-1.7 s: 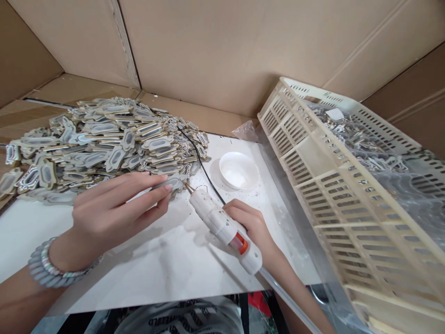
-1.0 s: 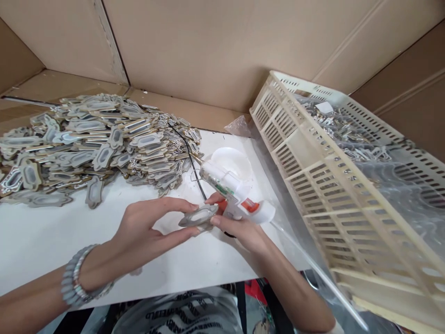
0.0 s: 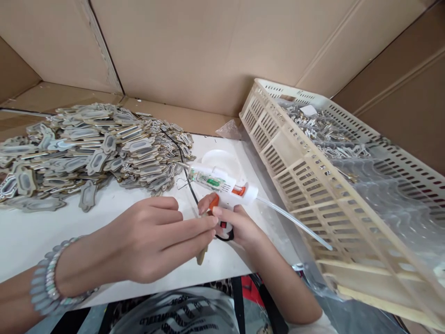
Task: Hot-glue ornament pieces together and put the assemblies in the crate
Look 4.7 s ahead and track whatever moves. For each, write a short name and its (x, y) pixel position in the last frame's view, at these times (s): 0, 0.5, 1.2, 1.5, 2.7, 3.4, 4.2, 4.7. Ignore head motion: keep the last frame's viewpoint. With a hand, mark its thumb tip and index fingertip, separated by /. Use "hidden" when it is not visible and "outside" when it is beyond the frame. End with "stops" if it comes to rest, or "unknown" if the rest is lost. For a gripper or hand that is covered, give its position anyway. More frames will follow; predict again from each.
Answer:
white hot glue gun: (221, 186) (231, 184) (220, 208) (205, 220) (204, 220) (209, 214) (216, 195) (224, 190)
grey and gold ornament piece: (206, 236) (163, 196) (151, 182) (149, 178) (151, 178) (152, 178) (121, 128) hidden
left hand: (192, 236)/(216, 240) (168, 196)/(177, 184) (152, 182)/(158, 176) (150, 183)/(152, 181) (151, 185)/(151, 185) (148, 183)/(150, 182) (138, 127)/(125, 116) (183, 217)/(192, 202)
right hand: (210, 210)/(205, 213) (211, 202)/(210, 203) (201, 212)/(205, 214) (201, 217)/(196, 219) (201, 217)/(198, 221) (205, 217)/(203, 220) (210, 203)/(210, 203) (214, 196)/(214, 200)

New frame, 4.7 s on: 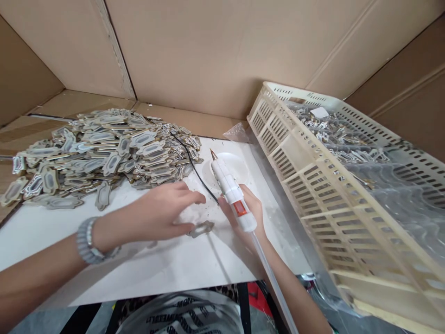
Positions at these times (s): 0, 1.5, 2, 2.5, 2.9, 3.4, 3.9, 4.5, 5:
white hot glue gun: (232, 193) (208, 218) (207, 218) (208, 217) (215, 208) (231, 199) (224, 208) (190, 232) (187, 235)
grey and gold ornament piece: (201, 228) (161, 179) (159, 179) (159, 179) (166, 182) (200, 208) (206, 197) (206, 205) (205, 206)
left hand: (192, 218)/(200, 203) (159, 181)/(161, 184) (159, 183)/(160, 186) (160, 185)/(163, 189) (162, 188)/(164, 191) (192, 214)/(193, 198) (200, 201)/(197, 195) (200, 204)/(203, 196) (200, 210)/(206, 205)
right hand: (222, 199)/(222, 203) (210, 218)/(208, 221) (210, 219)/(209, 223) (211, 219)/(210, 222) (212, 212)/(214, 216) (204, 216)/(205, 203) (215, 206)/(214, 201) (212, 215)/(202, 209) (209, 215)/(201, 209)

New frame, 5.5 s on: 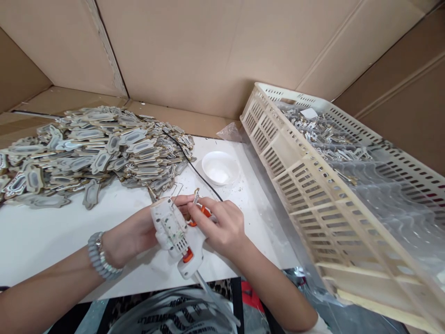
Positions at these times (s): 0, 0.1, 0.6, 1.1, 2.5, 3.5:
white hot glue gun: (174, 232) (174, 232) (220, 196) (203, 219) (201, 221) (267, 195)
grey and gold ornament piece: (195, 200) (195, 200) (162, 179) (148, 179) (149, 184) (84, 137)
left hand: (189, 223)/(196, 201) (187, 213)/(193, 204) (174, 183)/(172, 169) (153, 179)/(148, 176) (155, 185)/(152, 189) (98, 131)/(91, 128)
right hand: (195, 214)/(188, 209) (193, 216)/(187, 209) (211, 198)/(209, 197) (198, 217)/(195, 220) (201, 218)/(195, 220) (241, 197)/(239, 193)

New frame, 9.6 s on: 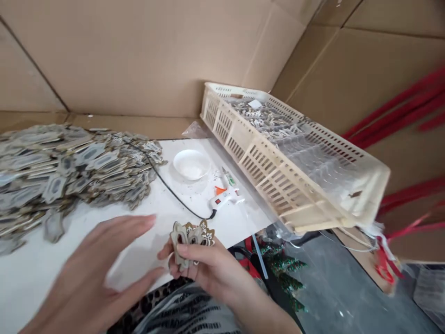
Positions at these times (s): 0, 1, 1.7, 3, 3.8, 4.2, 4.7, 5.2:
slotted grey ornament frame: (179, 245) (163, 271) (136, 265) (131, 257) (131, 257) (131, 257) (131, 257) (137, 249)
slotted grey ornament frame: hidden hidden (155, 253) hidden hidden outside (163, 248) (167, 243)
slotted grey ornament frame: (195, 238) (180, 247) (183, 237) (183, 247) (181, 252) (180, 252) (186, 248) (189, 258)
slotted grey ornament frame: (206, 236) (188, 245) (194, 239) (184, 235) (185, 234) (185, 233) (187, 231) (188, 230)
left hand: (152, 263)/(153, 226) (177, 265)/(183, 233) (157, 249)/(160, 232) (168, 326)/(174, 323) (156, 293)/(168, 278) outside (155, 257)/(161, 255) (159, 254)/(165, 242)
right hand: (177, 247)/(169, 249) (160, 259)/(154, 249) (171, 245)/(169, 232) (172, 251)/(177, 222) (192, 250)/(187, 241) (187, 257)/(185, 242) (196, 251)/(192, 241) (201, 258)/(191, 250)

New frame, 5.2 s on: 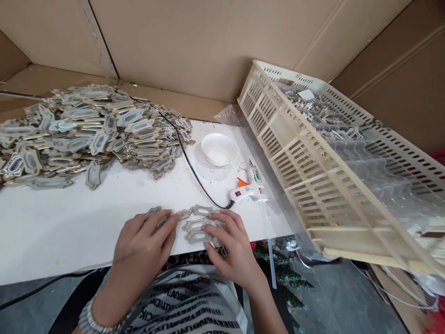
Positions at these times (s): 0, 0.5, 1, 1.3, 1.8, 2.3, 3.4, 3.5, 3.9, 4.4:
slotted grey ornament frame: (154, 213) (151, 216) (161, 215) stops
slotted grey ornament frame: (181, 216) (176, 218) (178, 215) (176, 213) (172, 209) (173, 213) stops
slotted grey ornament frame: (199, 237) (192, 234) (190, 230) (190, 228) (192, 222) (194, 214) (185, 216) (185, 216) (183, 219) (183, 219)
slotted grey ornament frame: (197, 225) (193, 223) (192, 220) (191, 218) (192, 212) (194, 202) (192, 205) stops
left hand: (172, 224)/(180, 214) (152, 228)/(160, 215) (162, 237)/(166, 220) (166, 239)/(171, 222) (167, 237)/(173, 221) (167, 241)/(173, 223) stops
right hand: (210, 240)/(202, 230) (201, 238)/(195, 228) (199, 234)/(191, 223) (199, 231)/(193, 220) (197, 224)/(196, 216) (195, 217)/(195, 210) (183, 229)/(182, 216) (183, 227)/(183, 213) (197, 229)/(194, 215) (196, 227)/(192, 212)

